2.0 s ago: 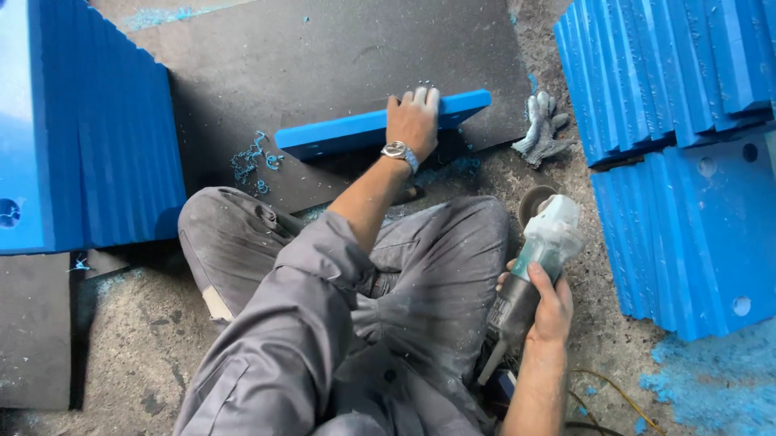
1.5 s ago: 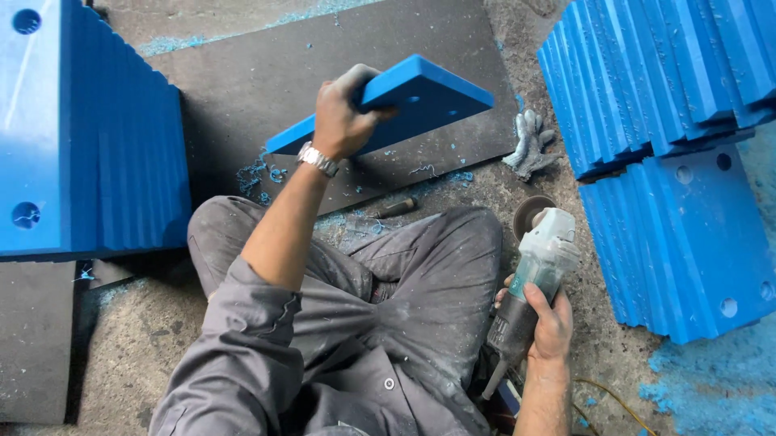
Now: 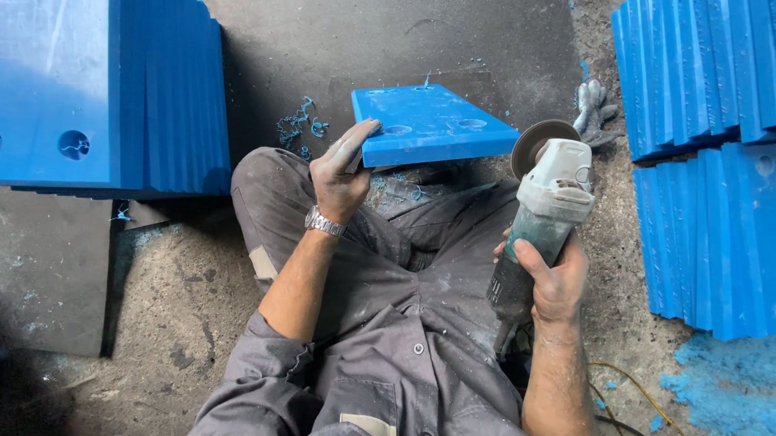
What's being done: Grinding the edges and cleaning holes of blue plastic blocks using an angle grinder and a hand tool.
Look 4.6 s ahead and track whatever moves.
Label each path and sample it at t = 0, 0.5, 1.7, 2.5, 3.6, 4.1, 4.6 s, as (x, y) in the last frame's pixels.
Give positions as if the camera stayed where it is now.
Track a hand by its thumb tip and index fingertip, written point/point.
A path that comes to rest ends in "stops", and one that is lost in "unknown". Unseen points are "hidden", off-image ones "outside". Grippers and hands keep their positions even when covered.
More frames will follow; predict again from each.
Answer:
angle grinder: (541, 223) (459, 216) (421, 221) (508, 226) (492, 226) (416, 256) (459, 243)
left hand: (366, 155)/(372, 121) (372, 151)/(371, 121) (379, 152)/(369, 122) (369, 152)/(369, 122) (373, 156)/(372, 127) (394, 172)/(376, 134) (377, 164)/(379, 135)
right hand: (519, 244)/(531, 217) (437, 254)/(464, 212) (402, 262)/(426, 216) (484, 255)/(496, 225) (470, 257)/(483, 222) (401, 299)/(417, 251) (441, 277)/(454, 243)

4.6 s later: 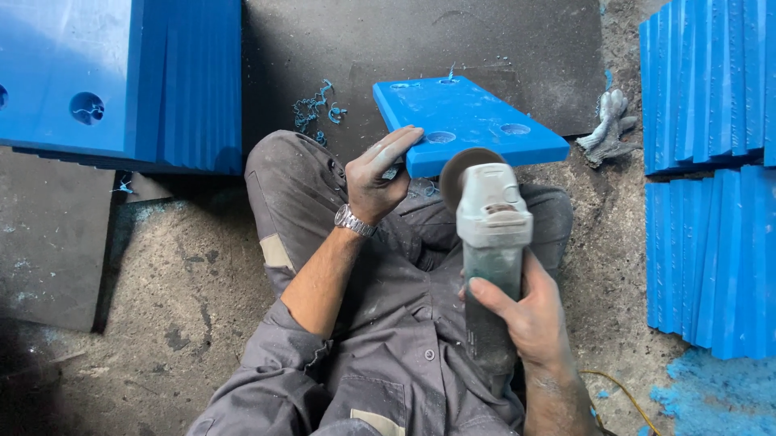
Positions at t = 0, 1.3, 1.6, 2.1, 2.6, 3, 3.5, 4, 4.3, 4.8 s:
blue plastic block with four holes: (463, 121) (419, 81) (400, 78) (393, 80) (460, 91) (436, 107) (430, 106) (435, 115) stops
angle grinder: (492, 248) (638, 275) (641, 258) (645, 262) (617, 243) (566, 239) (532, 210) (503, 184) (464, 181) (493, 175)
left hand: (410, 159)/(418, 130) (454, 94)/(454, 55) (393, 102)/(370, 64) (392, 105)/(367, 68) (403, 116)/(395, 78) (362, 132)/(359, 99) (353, 131)/(350, 99) (360, 142)/(347, 112) stops
right hand: (474, 282)/(485, 248) (628, 296)/(628, 263) (631, 282)/(626, 249) (639, 290)/(631, 254) (600, 273)/(607, 231) (555, 262)/(555, 230) (516, 231)/(520, 205) (491, 203)/(491, 180) (451, 211)/(456, 181) (479, 197)/(481, 175)

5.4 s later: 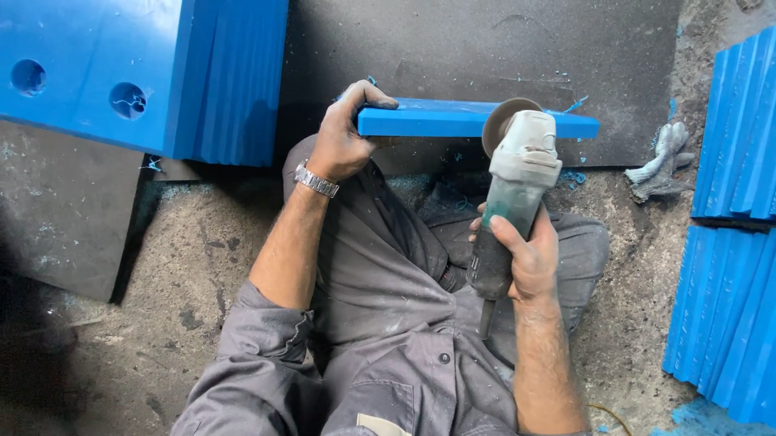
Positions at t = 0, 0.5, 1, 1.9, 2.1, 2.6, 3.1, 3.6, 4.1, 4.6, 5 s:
blue plastic block with four holes: (475, 120) (465, 116) (470, 120) (526, 129) (526, 130) (500, 106) (491, 100) (518, 118) (517, 196) (524, 142) (505, 108)
angle grinder: (514, 197) (474, 192) (459, 218) (589, 218) (634, 247) (600, 295) (591, 291) (613, 292) (637, 312) stops
left hand: (396, 138)/(388, 108) (395, 137)/(376, 86) (403, 137)/(386, 85) (419, 151)/(403, 93) (416, 145)/(398, 91) (374, 116)/(374, 88) (363, 106)/(352, 77) (391, 116)/(386, 89) (481, 253)/(512, 243) (423, 189)/(420, 141) (428, 146)/(416, 123)
right hand: (496, 221)/(503, 192) (448, 226)/(458, 193) (440, 257)/(442, 219) (623, 225)/(596, 209) (671, 260)/(642, 232) (589, 315)/(651, 307) (580, 317)/(627, 307) (600, 307)/(644, 310) (550, 207)/(526, 187) (527, 162)/(526, 148) (495, 144)/(491, 141)

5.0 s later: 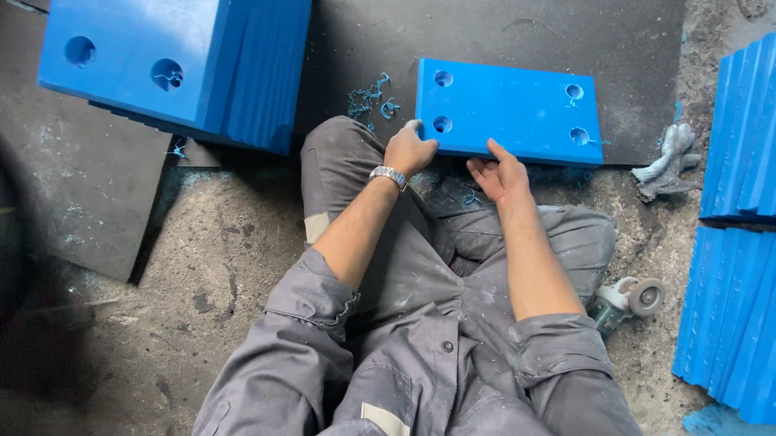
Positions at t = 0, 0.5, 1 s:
blue plastic block with four holes: (508, 110) (488, 96) (483, 86)
left hand: (429, 142)/(418, 119) (412, 127)/(402, 113) (421, 135)/(407, 109)
right hand: (492, 145)/(487, 142) (474, 175)/(472, 171) (449, 129)/(450, 115)

